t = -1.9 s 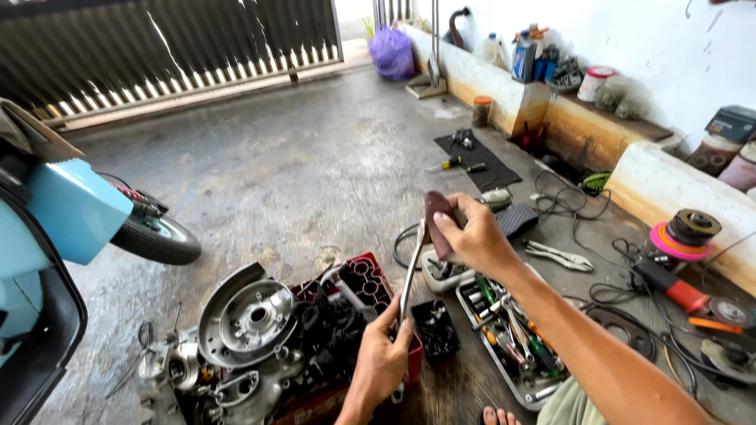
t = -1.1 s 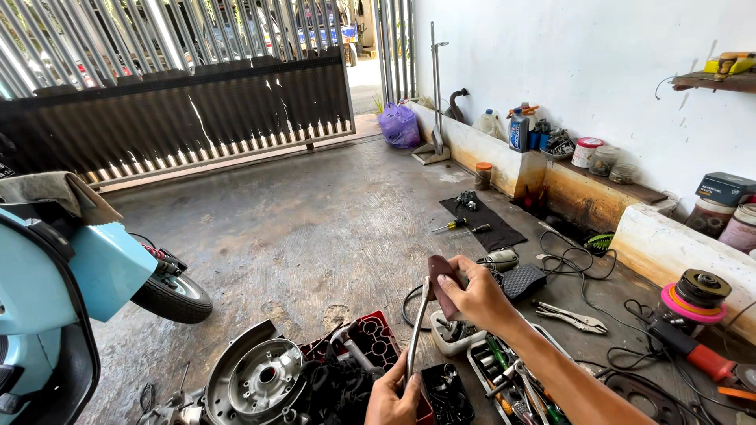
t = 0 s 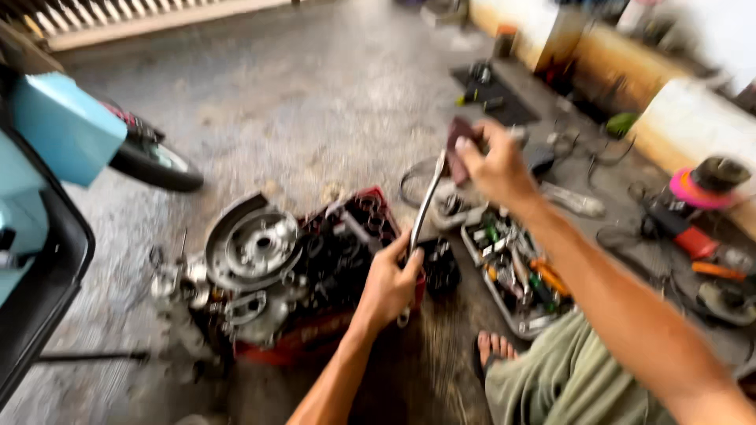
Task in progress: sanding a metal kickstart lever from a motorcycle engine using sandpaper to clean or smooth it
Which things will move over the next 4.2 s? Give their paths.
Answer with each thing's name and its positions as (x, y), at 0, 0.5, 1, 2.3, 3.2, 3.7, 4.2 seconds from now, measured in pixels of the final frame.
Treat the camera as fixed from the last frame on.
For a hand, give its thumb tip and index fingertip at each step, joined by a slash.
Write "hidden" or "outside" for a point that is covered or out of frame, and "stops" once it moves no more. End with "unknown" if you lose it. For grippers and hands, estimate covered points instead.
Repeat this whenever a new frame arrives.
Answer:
folded maroon sandpaper: (457, 148) (456, 153) (456, 160) (461, 151) (450, 159) (449, 157) (438, 166)
right hand: (452, 154)/(452, 158) (452, 148)/(451, 148) (446, 158)/(446, 157) (453, 147)/(456, 149) (443, 156)/(451, 156) (442, 158)/(451, 159) (431, 168)/(442, 168)

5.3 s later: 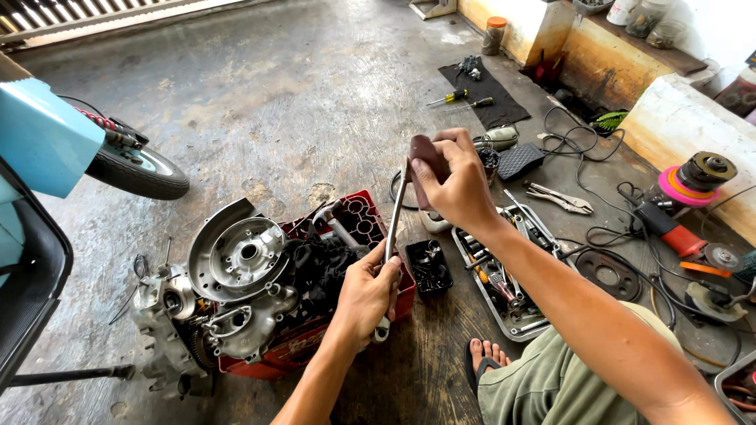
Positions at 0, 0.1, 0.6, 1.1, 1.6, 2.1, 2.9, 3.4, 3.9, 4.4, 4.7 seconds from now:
silver metal kickstart lever: (390, 244) (390, 242) (365, 262) (353, 269) (354, 268) (348, 271) (347, 261) (344, 265) (342, 261) (344, 253) (344, 251)
folded maroon sandpaper: (424, 166) (427, 164) (403, 188) (386, 200) (387, 199) (382, 203) (384, 194) (382, 197) (385, 187) (387, 176) (381, 185)
left hand: (396, 260)/(397, 237) (396, 258)/(396, 235) (371, 279)/(386, 261) (361, 284)/(375, 266) (359, 284)/(371, 261) (357, 289)/(369, 268) (353, 273)/(365, 257) (350, 279)/(360, 259) (349, 277)/(354, 251) (348, 266)/(352, 244) (349, 263)/(352, 242)
right hand: (415, 171)/(424, 163) (419, 165)/(424, 161) (401, 182)/(410, 176) (385, 189)/(393, 184) (384, 190)/(395, 186) (382, 195)/(391, 191) (379, 185)/(390, 178) (379, 188)/(389, 183) (380, 180)/(391, 177) (377, 176)/(388, 177) (375, 177)/(385, 181)

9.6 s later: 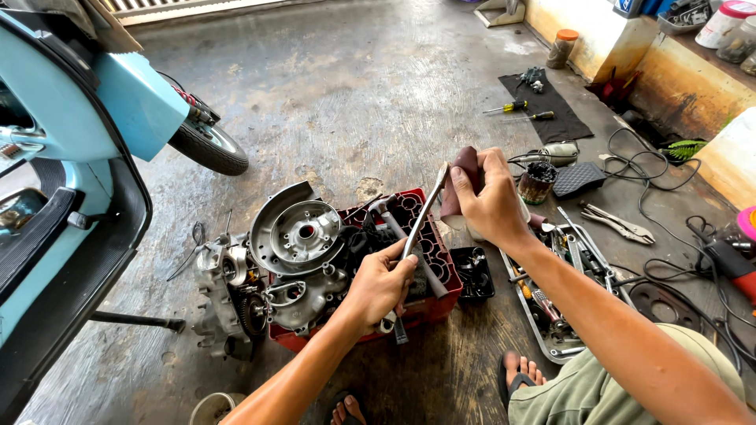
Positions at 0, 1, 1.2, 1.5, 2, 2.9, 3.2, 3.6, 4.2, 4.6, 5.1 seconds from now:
folded maroon sandpaper: (461, 177) (463, 176) (464, 175) (464, 176) (466, 175) (464, 176) (464, 176) (465, 176) (462, 179) (451, 190) (462, 181)

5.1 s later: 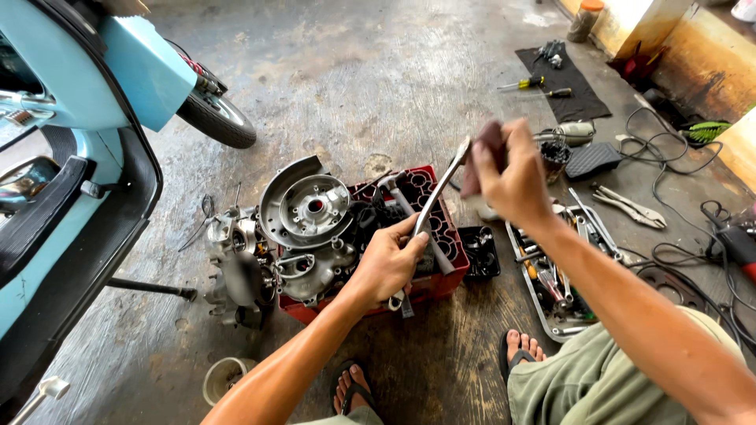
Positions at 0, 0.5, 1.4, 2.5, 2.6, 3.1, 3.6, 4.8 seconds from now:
silver metal kickstart lever: (422, 221) (417, 219) (416, 222) (405, 221) (404, 220) (414, 224) (424, 224) (426, 223)
folded maroon sandpaper: (482, 155) (485, 154) (497, 144) (462, 156) (467, 146) (485, 134) (494, 126) (494, 142)
left hand: (420, 238)/(422, 217) (417, 236)/(418, 213) (415, 238)/(417, 215) (410, 237)/(409, 208) (409, 238)/(408, 209) (418, 235)/(419, 212) (426, 239)/(441, 222) (431, 242)/(442, 222)
right hand: (480, 146)/(488, 145) (481, 145)/(487, 143) (481, 148)/(486, 149) (462, 173)/(450, 159) (456, 181)/(443, 167) (482, 162)/(468, 142) (486, 164)/(483, 138) (490, 142)/(512, 125)

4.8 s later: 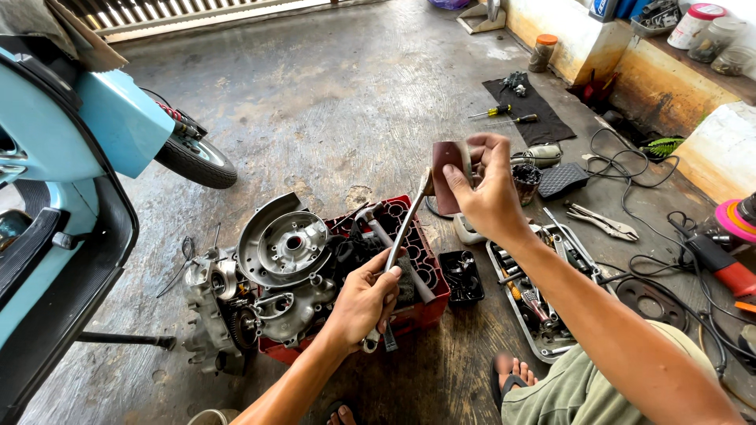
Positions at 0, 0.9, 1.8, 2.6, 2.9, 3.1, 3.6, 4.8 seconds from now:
silver metal kickstart lever: (393, 254) (396, 258) (398, 311) (394, 308) (394, 307) (393, 306) (391, 300) (390, 298)
folded maroon sandpaper: (449, 174) (441, 195) (433, 245) (433, 248) (432, 251) (436, 248) (434, 244) (434, 237)
left hand: (399, 272)/(409, 252) (393, 268)/(412, 263) (398, 321)/(411, 343) (394, 312)/(407, 331) (394, 311)/(406, 333) (393, 314)/(404, 332) (394, 305)/(404, 326) (393, 299)/(406, 319)
right hand: (445, 174)/(464, 157) (435, 196)/(446, 154) (428, 247)/(433, 220) (431, 248)/(440, 223) (429, 252)/(438, 231) (430, 252)/(440, 228) (432, 244)/(441, 222) (431, 238)/(438, 214)

